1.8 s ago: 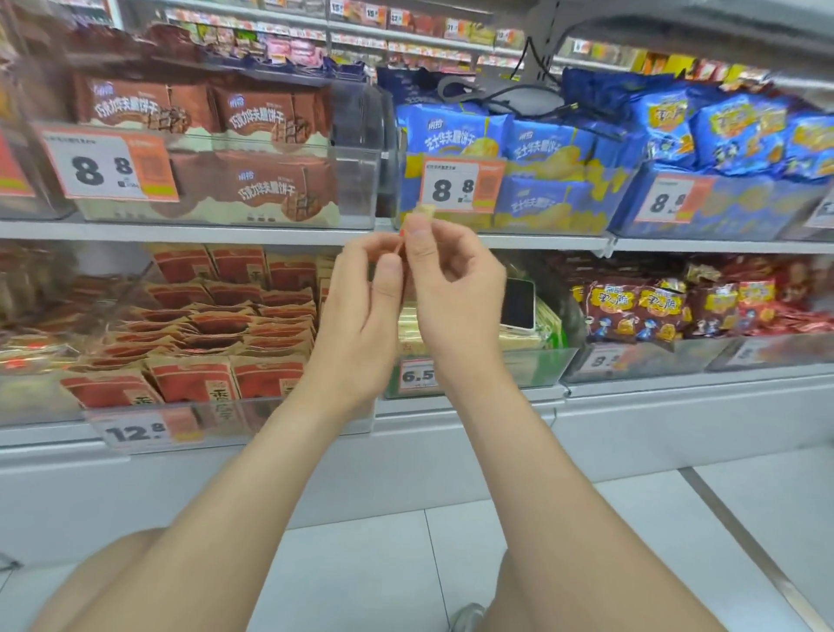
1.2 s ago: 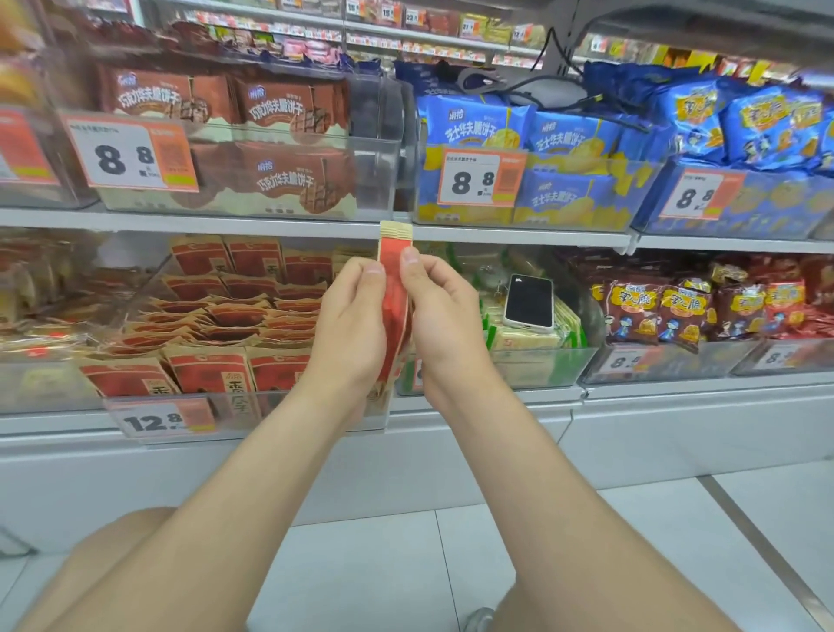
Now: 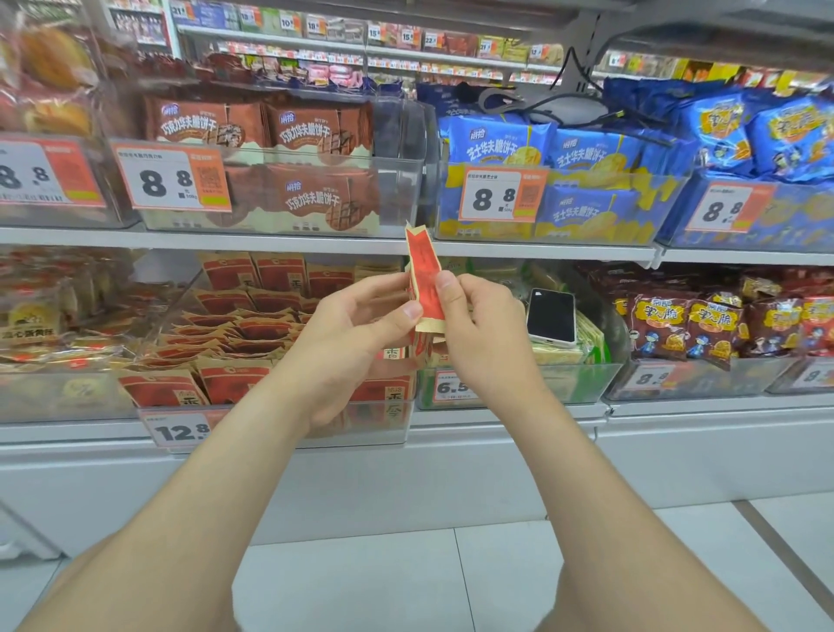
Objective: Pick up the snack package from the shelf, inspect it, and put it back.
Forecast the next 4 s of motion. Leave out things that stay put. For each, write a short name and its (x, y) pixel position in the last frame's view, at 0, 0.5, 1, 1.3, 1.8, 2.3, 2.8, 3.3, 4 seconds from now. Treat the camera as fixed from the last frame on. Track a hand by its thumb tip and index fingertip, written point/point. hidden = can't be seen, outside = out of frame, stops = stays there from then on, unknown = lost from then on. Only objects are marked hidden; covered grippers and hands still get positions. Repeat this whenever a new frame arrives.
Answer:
red and tan sunflower seed packet: (425, 283) (421, 283) (387, 276) (391, 286) (375, 322) (412, 356) (407, 373) (409, 356) (380, 319)
left hand: (416, 310)/(422, 276) (393, 327)/(417, 289) (382, 295)/(389, 288) (377, 297)/(395, 293) (341, 272)/(372, 285) (390, 299)/(417, 299) (387, 305)/(378, 291) (406, 312)/(392, 314) (350, 272)/(362, 295)
right hand: (445, 271)/(435, 316) (401, 298)/(441, 273) (434, 314)/(426, 301) (428, 326)/(419, 329) (418, 365)/(423, 365) (449, 297)/(438, 303) (444, 304)/(428, 319) (432, 288)/(411, 311) (395, 336)/(397, 351)

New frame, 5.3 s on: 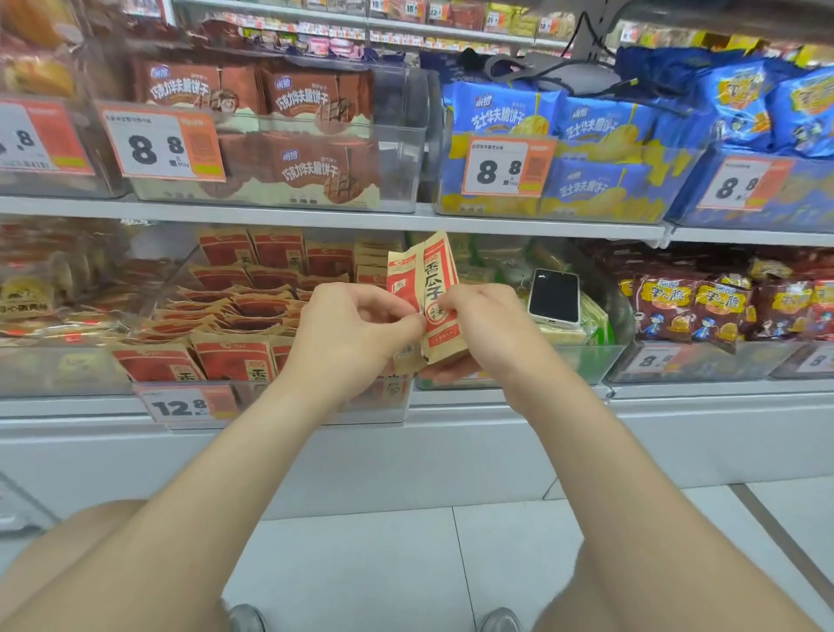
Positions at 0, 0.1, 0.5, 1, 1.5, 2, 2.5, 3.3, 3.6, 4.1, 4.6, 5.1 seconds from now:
red and tan sunflower seed packet: (425, 302) (423, 303) (421, 301) (402, 270) (400, 255) (394, 261) (402, 346) (426, 374) (441, 375) (408, 352) (399, 264) (417, 241)
left hand: (424, 317)/(420, 320) (421, 315)/(422, 321) (416, 310)/(421, 317) (418, 278)/(405, 304) (405, 271)/(407, 294) (394, 274)/(389, 294) (419, 271)/(411, 282) (418, 298)/(449, 306) (431, 298)/(451, 309) (392, 288)/(406, 294) (381, 281)/(397, 279) (395, 301)/(398, 294)
right hand: (444, 303)/(422, 314) (441, 298)/(422, 313) (438, 288)/(416, 310) (426, 284)/(429, 305) (434, 262)/(415, 307) (411, 304)/(406, 324) (415, 301)/(429, 338) (412, 263)/(442, 283) (419, 258)/(436, 293) (459, 260)/(457, 245) (420, 297)/(419, 294) (434, 279)/(436, 268)

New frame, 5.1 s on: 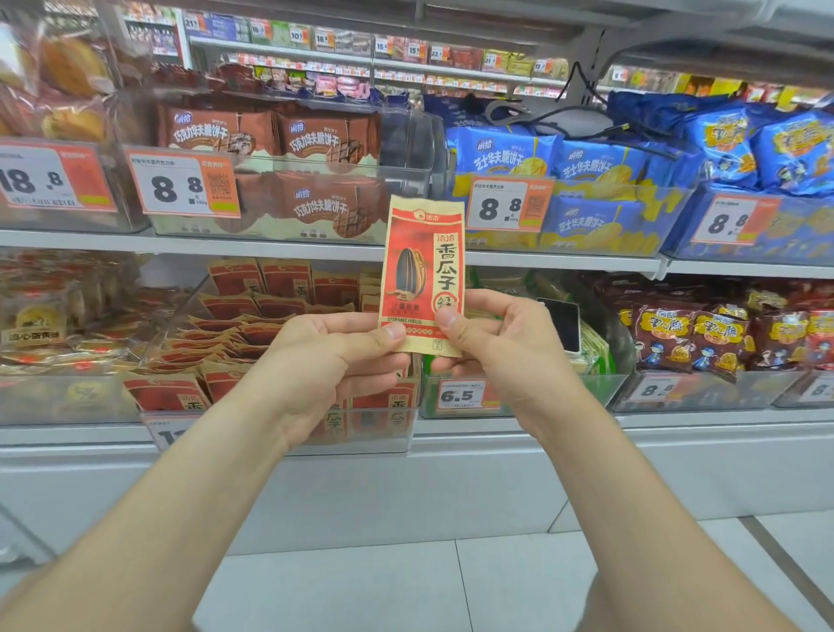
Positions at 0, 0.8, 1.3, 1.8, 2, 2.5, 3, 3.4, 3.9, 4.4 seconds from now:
red and tan sunflower seed packet: (424, 276) (397, 307) (378, 362) hidden hidden hidden hidden hidden hidden hidden
red and tan sunflower seed packet: hidden (383, 365) (383, 365) (379, 340) (383, 339) (385, 319) (441, 275) (423, 349) (397, 374) (349, 329)
left hand: (402, 334)/(404, 326) (382, 389)/(366, 353) (371, 373)/(368, 338) (372, 379)/(375, 378) (373, 377)/(382, 368) (373, 370)/(385, 363) (425, 291)/(422, 276) (428, 273)/(421, 295) (392, 303)/(406, 324) (319, 272)/(345, 285)
right hand: (439, 313)/(442, 301) (404, 327)/(416, 245) (402, 346)/(414, 373) (403, 316)/(388, 293) (397, 323)/(387, 303) (403, 303)/(401, 295) (470, 234)/(481, 242) (442, 266)/(426, 284) (416, 300)/(404, 314) (357, 382)/(366, 339)

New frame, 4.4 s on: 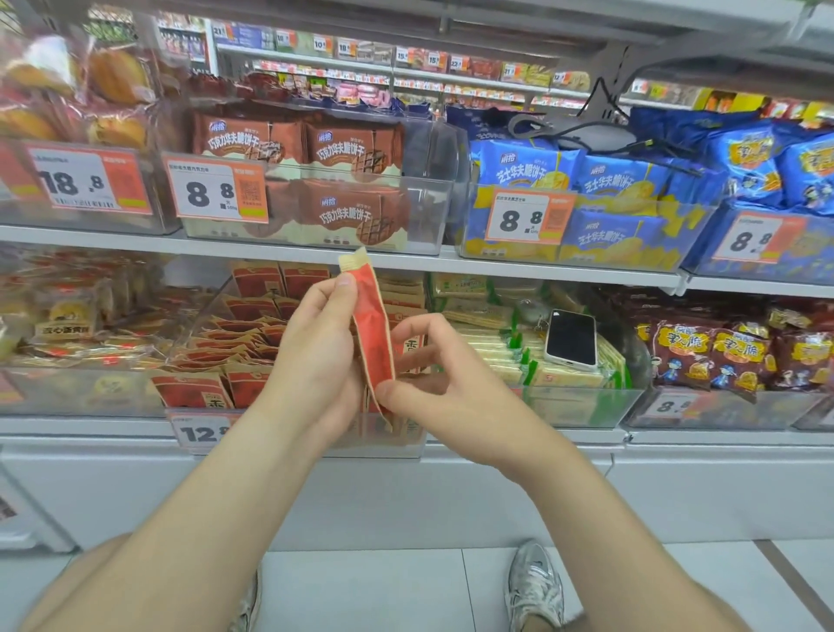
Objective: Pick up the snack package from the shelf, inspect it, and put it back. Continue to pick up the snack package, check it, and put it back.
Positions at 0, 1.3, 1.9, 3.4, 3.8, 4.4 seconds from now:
red and tan sunflower seed packet: (373, 336) (427, 284) (441, 297) (424, 387) (423, 378) (447, 391)
left hand: (345, 279)/(368, 292) (409, 335)/(425, 352) (408, 307)/(429, 354) (416, 323)/(436, 337) (401, 311)/(416, 311) (431, 331)/(426, 340)
right hand: (379, 388)/(388, 346) (445, 313)/(435, 349) (445, 331)/(457, 294) (448, 328)/(434, 339) (447, 322)/(435, 336) (459, 304)/(452, 345)

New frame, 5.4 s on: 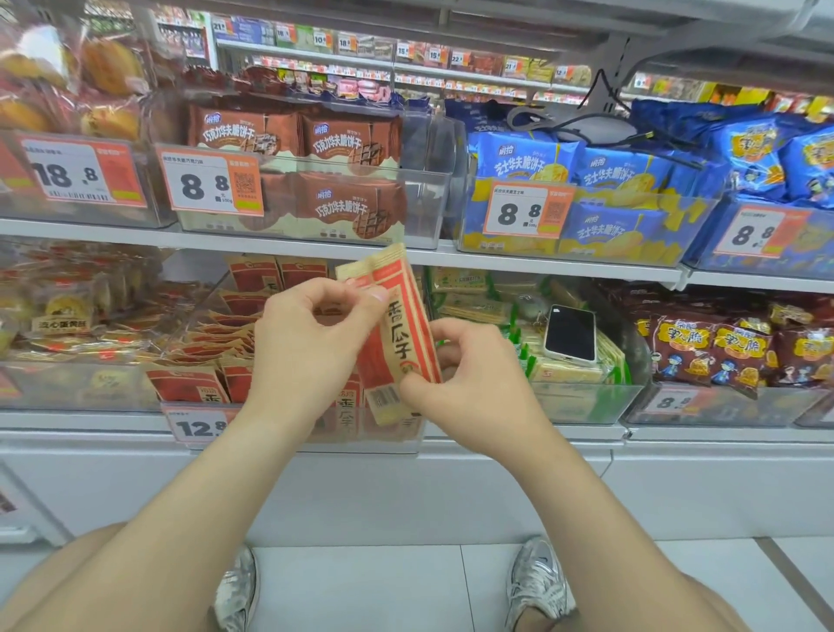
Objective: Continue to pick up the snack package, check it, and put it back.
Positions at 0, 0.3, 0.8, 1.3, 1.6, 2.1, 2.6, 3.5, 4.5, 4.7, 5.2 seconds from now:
red and tan sunflower seed packet: (392, 334) (429, 317) (415, 356) (428, 359) (431, 366) (435, 376) (430, 373) (398, 365) (398, 317) (391, 302) (427, 332)
left hand: (381, 286)/(371, 307) (404, 332)/(389, 311) (405, 328)/(397, 318) (409, 334)/(421, 310) (424, 330)/(428, 314) (415, 321)/(428, 309) (396, 314)/(413, 314) (364, 300)/(380, 306) (397, 324)/(413, 360) (392, 312)/(417, 344) (371, 301)/(393, 311)
right hand: (406, 375)/(398, 350) (429, 338)/(496, 270) (399, 379)/(397, 295) (425, 335)/(433, 318) (435, 314)/(433, 320) (437, 308)/(427, 316) (409, 317)/(415, 317) (387, 341)/(408, 323) (414, 307)/(404, 335) (387, 334)/(389, 298) (442, 303)/(435, 301)

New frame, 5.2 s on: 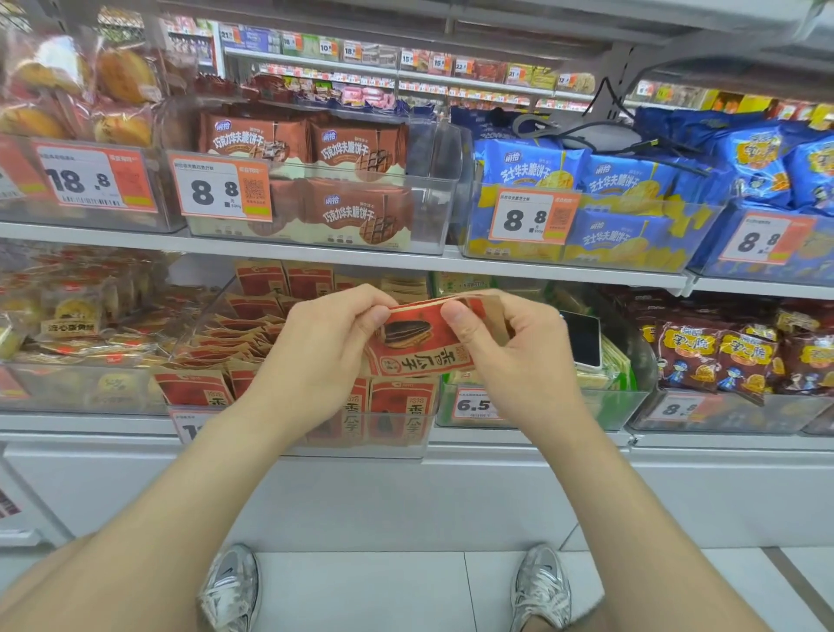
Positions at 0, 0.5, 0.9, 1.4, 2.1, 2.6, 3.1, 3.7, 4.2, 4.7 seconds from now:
red and tan sunflower seed packet: (434, 337) (417, 333) (399, 354) hidden hidden hidden hidden hidden hidden hidden
red and tan sunflower seed packet: hidden hidden hidden (397, 332) (401, 328) (442, 284) (443, 350) (416, 365) (409, 281) (428, 281)
left hand: (379, 306)/(400, 316) (409, 383)/(402, 359) (395, 365)/(382, 376) (398, 376)/(376, 379) (397, 373)/(399, 361) (395, 295)/(406, 278) (453, 300)/(451, 304) (402, 300)/(422, 324) (385, 280)/(402, 302) (421, 320)/(432, 353)
right hand: (450, 309)/(442, 307) (433, 333)/(420, 295) (403, 331)/(387, 333) (416, 328)/(404, 300) (412, 314)/(407, 308) (469, 269)/(470, 256) (469, 286)/(449, 287) (429, 313)/(429, 304) (413, 300)/(425, 311) (445, 289)/(434, 332)

